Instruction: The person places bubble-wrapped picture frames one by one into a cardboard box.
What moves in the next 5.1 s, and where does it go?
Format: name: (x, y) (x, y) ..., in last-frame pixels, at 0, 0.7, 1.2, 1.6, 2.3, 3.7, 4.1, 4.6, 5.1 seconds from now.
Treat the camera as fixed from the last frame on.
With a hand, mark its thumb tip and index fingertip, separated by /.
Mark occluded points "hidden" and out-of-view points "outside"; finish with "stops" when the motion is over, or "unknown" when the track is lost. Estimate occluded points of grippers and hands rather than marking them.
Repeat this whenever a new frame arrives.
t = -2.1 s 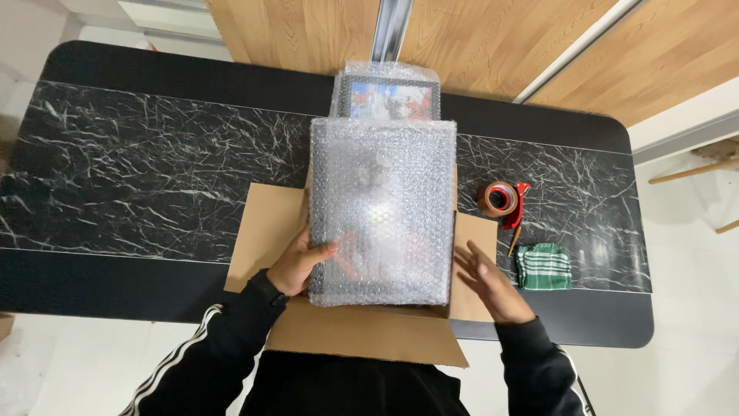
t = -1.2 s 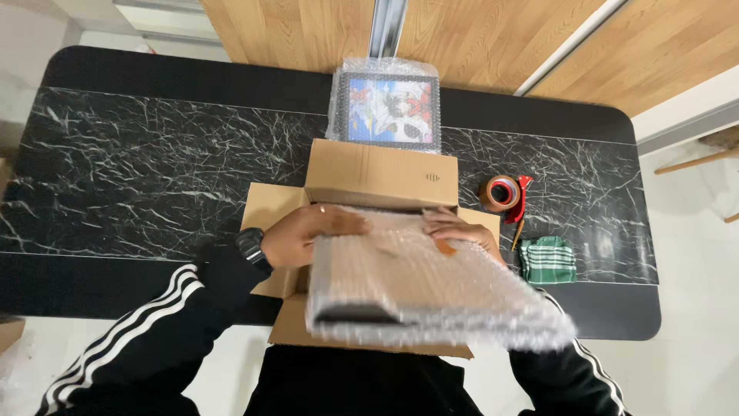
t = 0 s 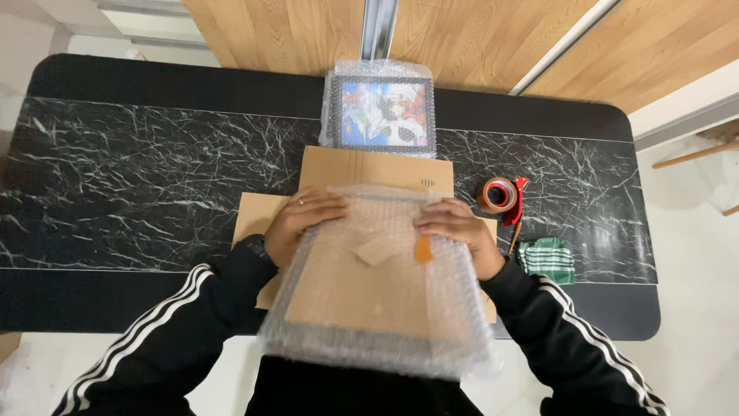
bubble-wrapped frame with grey portrait: (376, 275) (392, 209) (386, 267) (378, 256) (370, 267) (368, 257) (370, 257) (370, 255) (367, 263)
left hand: (331, 226)/(348, 213) (351, 229)/(341, 233) (324, 197)/(346, 209) (327, 257)/(331, 247) (310, 250)/(312, 261) (358, 258)/(333, 225) (359, 260)/(335, 225) (363, 278)/(332, 225) (363, 252)/(337, 235)
right hand: (428, 242)/(419, 234) (443, 237)/(433, 210) (450, 241)/(432, 227) (483, 207)/(435, 215) (416, 242)/(421, 242) (372, 300)/(397, 237) (376, 292)/(395, 235) (390, 298)/(405, 229) (388, 253)/(408, 235)

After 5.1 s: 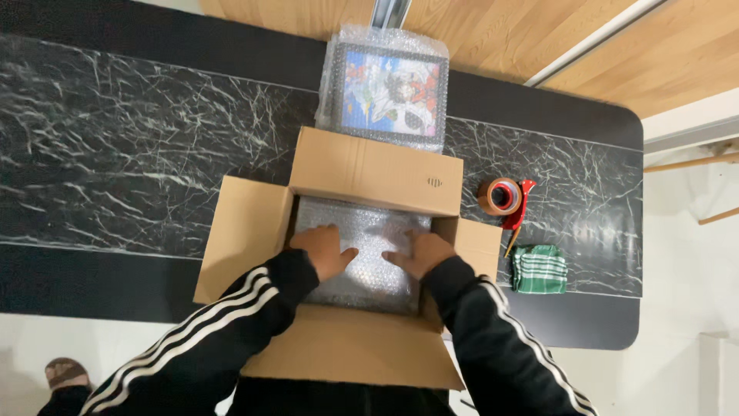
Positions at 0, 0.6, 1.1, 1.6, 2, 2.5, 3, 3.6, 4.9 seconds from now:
bubble-wrapped frame with colorful anime picture: (389, 94) (389, 94) (391, 91) (398, 88) (413, 80) (423, 131) (431, 163) (390, 221) (378, 323)
left hand: (358, 250)/(330, 226) (302, 322)/(290, 296) (339, 139)/(337, 129) (347, 98)/(337, 100) (359, 90)/(347, 80) (390, 68)/(374, 82) (366, 132)/(367, 135) (325, 230)/(325, 247) (302, 258)/(326, 241)
right hand: (385, 253)/(407, 233) (437, 123)/(443, 129) (425, 124)/(431, 122) (439, 117)/(440, 112) (462, 114)/(460, 105) (496, 138)/(487, 121) (545, 119)/(498, 124) (446, 221)/(469, 194) (450, 310)/(444, 309)

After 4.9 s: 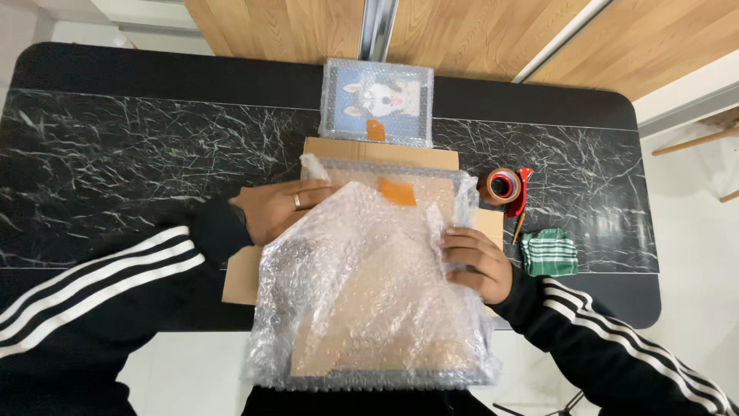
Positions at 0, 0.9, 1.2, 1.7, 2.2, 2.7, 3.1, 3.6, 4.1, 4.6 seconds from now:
bubble-wrapped frame with colorful anime picture: (379, 275) (417, 193) (401, 208) (387, 229) (388, 239) (376, 265) (386, 298) (384, 264) (379, 266) (367, 257)
left hand: (309, 229)/(329, 218) (341, 218)/(322, 215) (348, 208)/(333, 220) (330, 214)/(329, 211) (312, 218)/(334, 216) (331, 218)/(329, 222) (359, 231)/(347, 241) (377, 212)/(368, 218) (377, 212)/(367, 219) (357, 242)/(344, 208)
right hand: (448, 271)/(441, 269) (455, 217)/(456, 197) (448, 202)/(445, 198) (445, 205)/(434, 211) (444, 225)/(436, 215) (416, 277)/(413, 265) (409, 325)/(399, 314) (387, 312)/(385, 310) (403, 312)/(403, 319) (405, 288)/(437, 268)

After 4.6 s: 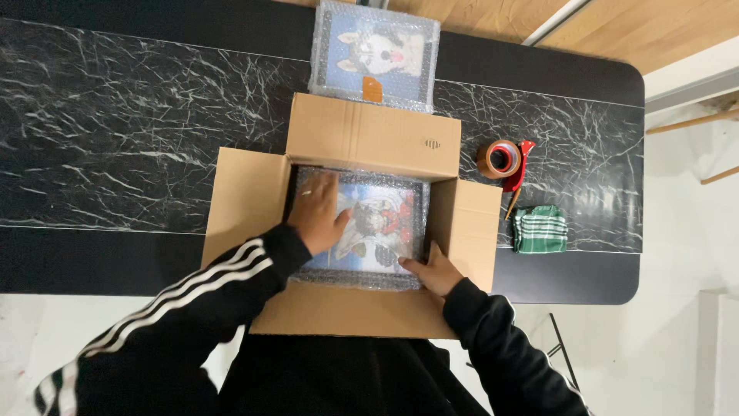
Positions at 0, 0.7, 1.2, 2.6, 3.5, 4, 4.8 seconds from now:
left hand: (350, 211)/(337, 174) (322, 281)/(295, 218) (312, 277)/(289, 218) (335, 294)/(326, 248) (308, 276)/(301, 291) (319, 302)/(312, 284) (326, 80)/(311, 74)
right hand: (398, 261)/(431, 241) (392, 294)/(425, 233) (399, 289)/(429, 236) (426, 262)/(434, 222) (404, 294)/(416, 285) (417, 297)/(427, 280) (422, 97)/(433, 100)

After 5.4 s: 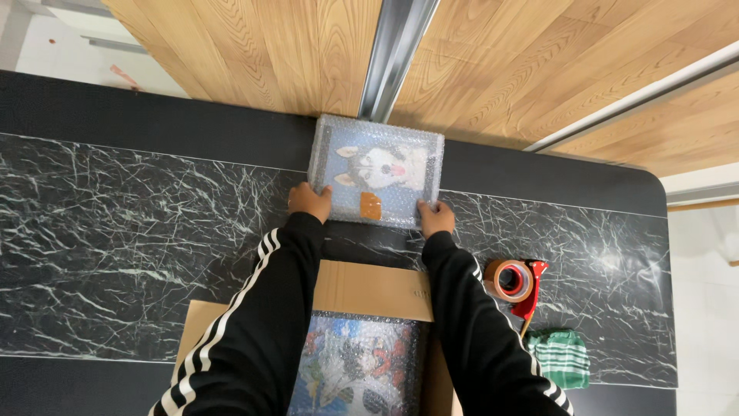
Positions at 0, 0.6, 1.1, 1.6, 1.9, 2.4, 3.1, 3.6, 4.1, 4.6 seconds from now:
bubble-wrapped frame with husky picture: (376, 171) (382, 167) (392, 186) (366, 339) (340, 393) (356, 413) (316, 390) outside outside outside
left hand: (329, 187)/(310, 188) (332, 177)/(319, 176) (324, 203)/(308, 196) (262, 319)/(247, 303) (236, 353)/(223, 332) (257, 365)/(241, 331) (267, 385)/(260, 354) outside/(292, 404) outside outside
right hand: (419, 202)/(433, 204) (431, 194)/(437, 192) (447, 236)/(454, 217) (431, 385)/(437, 336) outside/(405, 386) outside outside/(448, 380) outside/(414, 394) outside (435, 413)/(442, 388)

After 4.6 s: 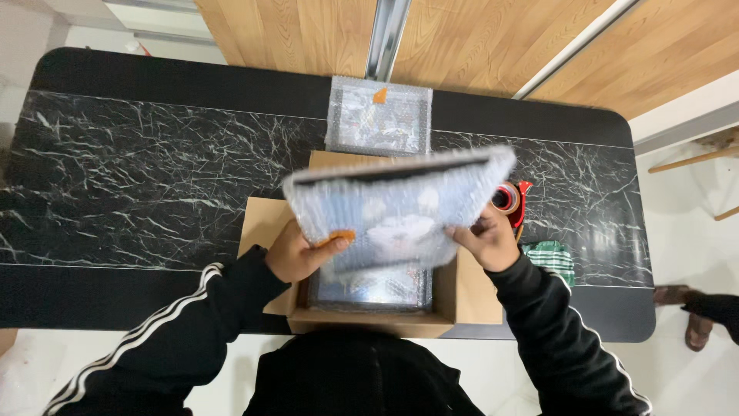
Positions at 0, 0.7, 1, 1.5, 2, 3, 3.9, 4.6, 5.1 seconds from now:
bubble-wrapped frame with husky picture: (393, 214) (367, 199) (373, 211) (386, 274) (378, 269) (373, 261) stops
left hand: (341, 242)/(352, 234) (340, 228)/(339, 230) (350, 249)/(343, 256) (293, 314)/(310, 282) (322, 278)/(316, 265) (318, 268)/(310, 253) (349, 267)/(340, 231) (372, 249)/(363, 217) (362, 246)/(349, 217)
right hand: (446, 231)/(450, 211) (492, 234)/(444, 217) (426, 262)/(414, 242) (443, 319)/(438, 302) (430, 294)/(428, 271) (413, 282)/(424, 263) (403, 270)/(415, 238) (384, 247)/(410, 218) (390, 249)/(420, 221)

